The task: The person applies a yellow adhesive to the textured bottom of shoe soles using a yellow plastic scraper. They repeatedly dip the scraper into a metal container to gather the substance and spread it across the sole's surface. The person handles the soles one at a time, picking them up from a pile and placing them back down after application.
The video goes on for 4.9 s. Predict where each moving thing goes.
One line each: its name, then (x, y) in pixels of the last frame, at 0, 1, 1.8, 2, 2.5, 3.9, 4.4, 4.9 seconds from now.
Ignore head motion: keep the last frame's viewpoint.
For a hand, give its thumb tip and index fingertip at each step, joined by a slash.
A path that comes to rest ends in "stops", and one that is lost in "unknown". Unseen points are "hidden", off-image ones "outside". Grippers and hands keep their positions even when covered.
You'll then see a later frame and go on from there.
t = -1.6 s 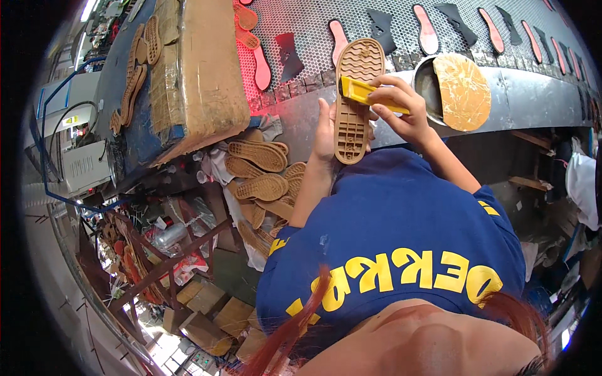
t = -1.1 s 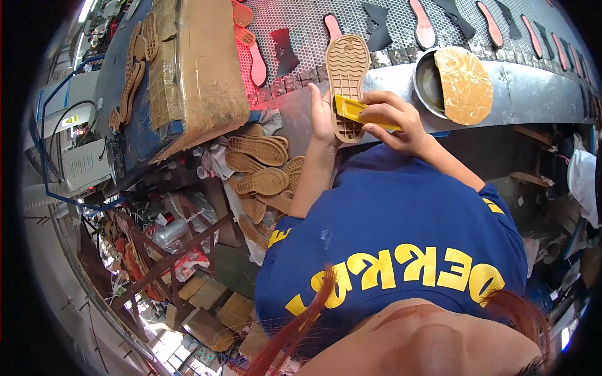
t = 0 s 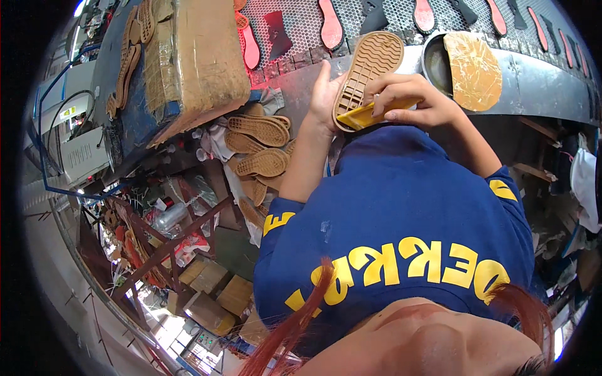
yellow plastic scraper brush: (372, 112) (444, 73) (420, 61) (404, 62) (407, 55) (369, 83) (344, 102) (333, 104)
tan rubber shoe sole: (365, 80) (323, 82) (329, 81) (330, 85) (325, 90) (335, 84) (341, 78) (350, 81)
left hand: (321, 60)/(371, 62) (358, 97)/(316, 45) (362, 112)/(359, 60) (366, 118)/(360, 61) (356, 126)/(323, 67) (322, 79)/(335, 50) (341, 67)/(340, 47) (355, 85)/(348, 52)
right hand: (389, 120)/(381, 114) (437, 76)/(437, 70) (439, 81)/(434, 63) (408, 86)/(415, 68) (413, 74)/(419, 62) (371, 112)/(384, 88) (356, 142)/(364, 111) (358, 144)/(356, 112)

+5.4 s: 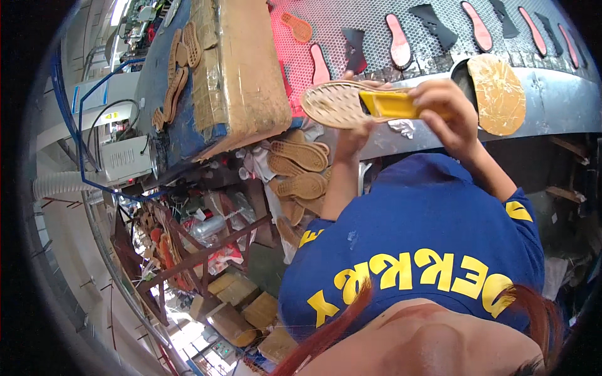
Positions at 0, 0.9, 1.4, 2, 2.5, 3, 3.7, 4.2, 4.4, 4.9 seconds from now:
yellow plastic scraper brush: (395, 104) (391, 63) (366, 151) (379, 86) (468, 96) (453, 92) (476, 94) stops
tan rubber shoe sole: (357, 103) (356, 128) (341, 125) (338, 115) (315, 54) (284, 22) stops
left hand: (378, 119)/(355, 74) (333, 84)/(374, 79) (334, 72)/(366, 62) (326, 85)/(362, 79) (309, 47)/(327, 37) (349, 115)/(327, 109) (317, 144)/(298, 151) (310, 164)/(297, 164) (301, 177)/(295, 179) (317, 165)/(297, 170)
right hand: (419, 115)/(419, 102) (389, 67)/(382, 59) (370, 148)/(359, 150) (378, 87)/(373, 82) (468, 92)/(467, 89) (455, 88)/(453, 83) (477, 94)/(476, 91) (476, 105)/(474, 95) (477, 104)/(474, 93) (472, 96)/(472, 89)

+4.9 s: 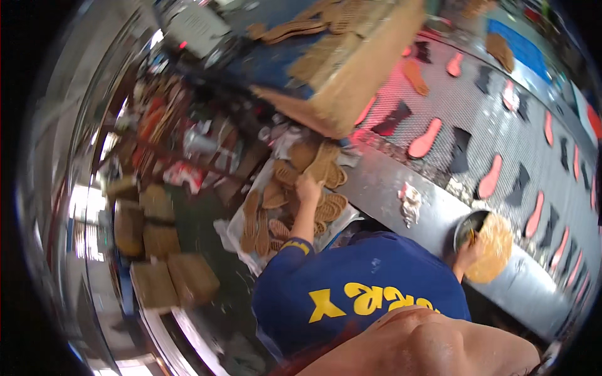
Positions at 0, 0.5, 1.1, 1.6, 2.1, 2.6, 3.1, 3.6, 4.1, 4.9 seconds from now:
yellow plastic scraper brush: (471, 238) (470, 239) (465, 238) (463, 235) (475, 229) (477, 191) (480, 193) (466, 191) (438, 200) (424, 215)
tan rubber shoe sole: (321, 164) (328, 174) stops
tan rubber shoe sole: hidden (319, 158) (335, 152) (384, 152) (422, 167) (437, 185) (444, 194) (438, 194) (432, 189) (424, 191)
left hand: (326, 183)/(309, 173) (322, 171)/(299, 157) (334, 156)/(331, 153) (381, 176)/(381, 174) (401, 170)/(413, 172) (407, 180)/(426, 184) (403, 189)/(426, 193) (400, 185)/(425, 189) (397, 172)/(423, 182) (398, 166)/(427, 183)
right hand: (471, 236)/(475, 231) (470, 238)/(473, 233) (466, 236)/(469, 235) (464, 235)/(466, 234) (484, 235)/(481, 229) (471, 199)/(479, 197) (473, 201)/(483, 197) (457, 202)/(469, 195) (430, 214)/(439, 204) (420, 229)/(429, 219)

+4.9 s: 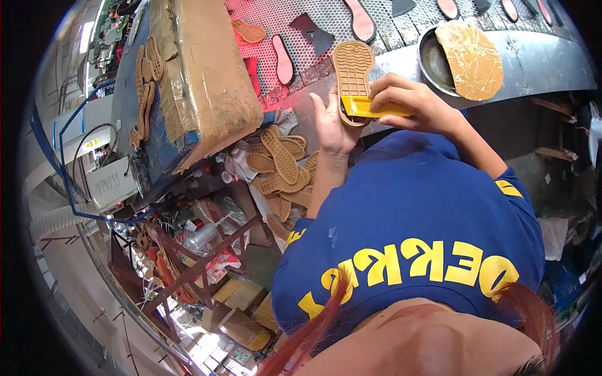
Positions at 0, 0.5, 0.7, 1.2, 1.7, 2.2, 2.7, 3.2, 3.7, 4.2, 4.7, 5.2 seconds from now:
yellow plastic scraper brush: (371, 108) (373, 115) (374, 114) (383, 111) (393, 108) (451, 51) (444, 65) (432, 53) (383, 65) (385, 62) (374, 75) (349, 102)
tan rubber shoe sole: (354, 83) (359, 86) (365, 88) (377, 94) (379, 107) (352, 76) (306, 99) (302, 111) (318, 117) stops
left hand: (307, 94)/(349, 74) (321, 88)/(351, 71) (327, 89)/(358, 74) (338, 85)/(381, 87) (355, 85)/(390, 95) (335, 93)/(350, 71) (340, 101)/(296, 70) (335, 116)/(281, 87) (358, 122)/(309, 82) (351, 127)/(296, 94) (353, 119)/(313, 84) (323, 98)/(304, 79)
right hand: (383, 124)/(379, 107) (388, 128)/(383, 115) (389, 125)/(384, 113) (400, 115)/(396, 107) (412, 108)/(406, 104) (454, 54)/(451, 48) (441, 72)/(438, 66) (440, 56)/(437, 50) (394, 85)/(396, 64) (396, 80)/(398, 62) (383, 96)/(388, 76) (362, 132)/(364, 103)

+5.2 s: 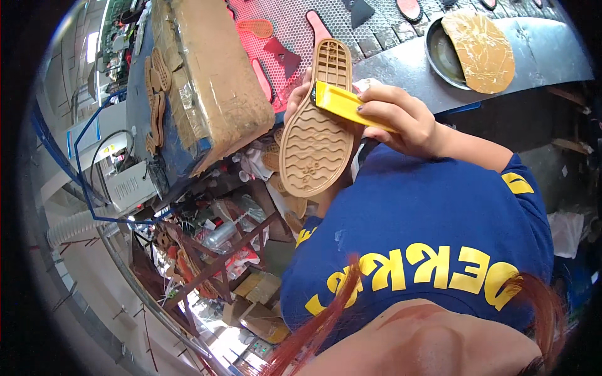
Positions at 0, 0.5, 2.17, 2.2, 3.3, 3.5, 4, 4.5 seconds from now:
yellow plastic scraper brush: (350, 106) (335, 122) (351, 44) (350, 45) (376, 87) (425, 49) (461, 63) (435, 55)
tan rubber shoe sole: (322, 120) (318, 110) (319, 118) (318, 120) (355, 50) outside (241, 34) (241, 34)
left hand: (326, 101)/(307, 82) (324, 92)/(307, 74) (303, 86)/(354, 65) (306, 87)/(356, 67) (336, 37)/(375, 32) outside (337, 29)/(322, 19) (312, 146)/(293, 145)
right hand: (365, 135)/(365, 107) (361, 153)/(355, 122) (369, 58)/(358, 49) (368, 41)/(358, 31) (391, 85)/(384, 78) (435, 51)/(432, 44) (466, 61)/(466, 56) (446, 49)/(440, 43)

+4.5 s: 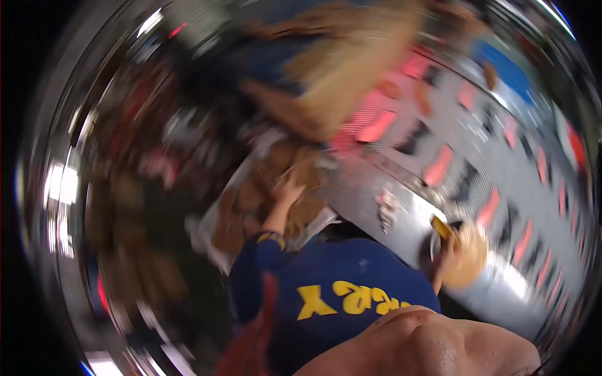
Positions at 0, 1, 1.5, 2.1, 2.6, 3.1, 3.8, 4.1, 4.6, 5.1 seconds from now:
yellow plastic scraper brush: (444, 231) (452, 225) (454, 253) (447, 245) (445, 238) (449, 206) (446, 200) (442, 200) (418, 209) (406, 217)
tan rubber shoe sole: (303, 169) (318, 178) (372, 179) (372, 179) (378, 190) (400, 198) (411, 211) (409, 210) (404, 205) (401, 201)
left hand: (303, 185)/(294, 169) (321, 168)/(318, 165) (380, 191)/(373, 189) (367, 183)/(376, 179) (367, 182)/(382, 192) (377, 186)/(402, 200) (389, 203)/(409, 216) (387, 200)/(407, 212) (379, 188)/(404, 207) (376, 182)/(402, 200)
right hand: (454, 234)/(453, 228) (459, 224)/(459, 219) (459, 258)/(459, 255) (442, 245)/(444, 241) (451, 243)/(452, 240) (456, 220)/(456, 211) (440, 213)/(451, 208) (438, 215)/(448, 207) (417, 229)/(427, 217) (402, 238)/(414, 225)

